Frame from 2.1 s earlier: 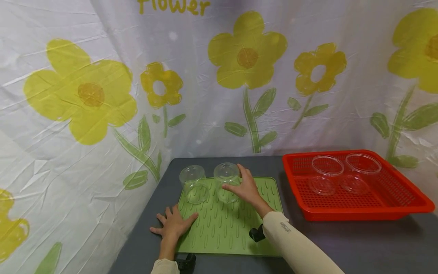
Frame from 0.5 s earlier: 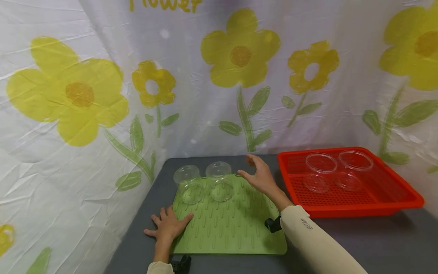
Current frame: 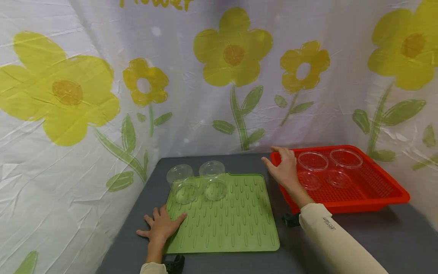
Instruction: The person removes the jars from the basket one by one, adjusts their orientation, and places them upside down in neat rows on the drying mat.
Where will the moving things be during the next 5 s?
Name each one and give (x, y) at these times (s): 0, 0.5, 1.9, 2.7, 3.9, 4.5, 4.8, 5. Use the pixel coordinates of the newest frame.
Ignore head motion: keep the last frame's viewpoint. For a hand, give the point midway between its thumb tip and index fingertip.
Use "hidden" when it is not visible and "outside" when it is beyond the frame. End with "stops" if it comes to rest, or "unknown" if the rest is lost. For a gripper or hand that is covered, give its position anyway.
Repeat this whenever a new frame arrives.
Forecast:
clear plastic jar: (311, 171) (311, 171) (311, 171) (310, 171) (298, 153) (282, 153) (272, 158) (268, 159)
right hand: (262, 153) (290, 150) (311, 159) (309, 159) (299, 142) (283, 142) (273, 146) (268, 148)

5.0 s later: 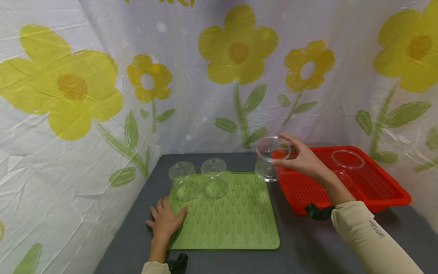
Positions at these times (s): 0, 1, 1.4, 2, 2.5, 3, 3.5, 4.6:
clear plastic jar: (271, 158) (253, 170) (245, 177) (242, 182) (243, 183) (243, 182) (242, 181) (245, 187)
left hand: (173, 201) (210, 179) (227, 178) (232, 179) (235, 179) (233, 179) (229, 179) (227, 179)
right hand: (270, 147) (251, 160) (243, 168) (240, 174) (241, 174) (245, 176) (246, 179) (247, 184)

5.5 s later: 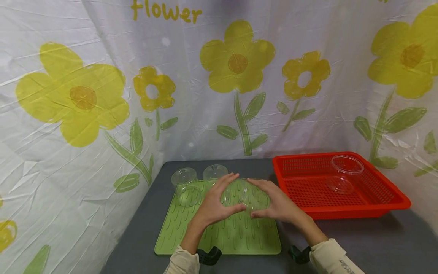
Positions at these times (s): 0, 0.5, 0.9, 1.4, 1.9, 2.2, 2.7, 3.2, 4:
left hand: (238, 190) (238, 191) (236, 191) (226, 189) (223, 188) (224, 188) (225, 187) (228, 187) (244, 195)
right hand: (244, 197) (244, 198) (244, 197) (249, 189) (251, 188) (251, 188) (251, 187) (249, 189) (245, 192)

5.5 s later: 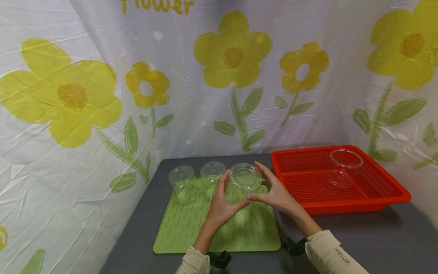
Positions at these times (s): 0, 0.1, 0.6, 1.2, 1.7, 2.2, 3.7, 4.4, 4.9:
left hand: (235, 185) (235, 185) (234, 185) (210, 187) (178, 196) (173, 211) stops
right hand: (247, 178) (246, 178) (245, 179) (249, 176) (248, 174) (247, 173) (246, 171) (253, 158) (278, 147)

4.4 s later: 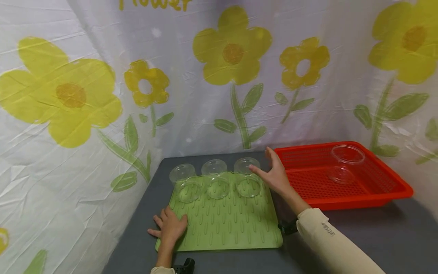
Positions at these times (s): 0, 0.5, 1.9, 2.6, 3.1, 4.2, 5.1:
clear plastic jar: (344, 164) (344, 164) (344, 164) (344, 164) (344, 164) (344, 160) (332, 149)
right hand: (254, 156) (279, 145) (350, 143) (353, 150) (350, 151) (346, 149) (330, 138)

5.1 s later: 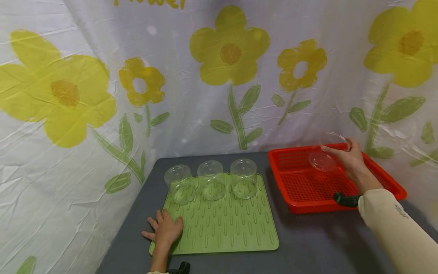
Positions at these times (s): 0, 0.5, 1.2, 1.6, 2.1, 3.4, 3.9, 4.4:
clear plastic jar: (328, 151) (314, 147) (300, 146) (290, 145) (280, 147) (248, 164) (243, 165) (235, 164)
left hand: (169, 213) (169, 213) (168, 212) (166, 202) (181, 178) (242, 159) (235, 159) (224, 161)
right hand: (327, 141) (317, 136) (303, 135) (292, 134) (282, 135) (248, 155) (246, 155) (247, 163)

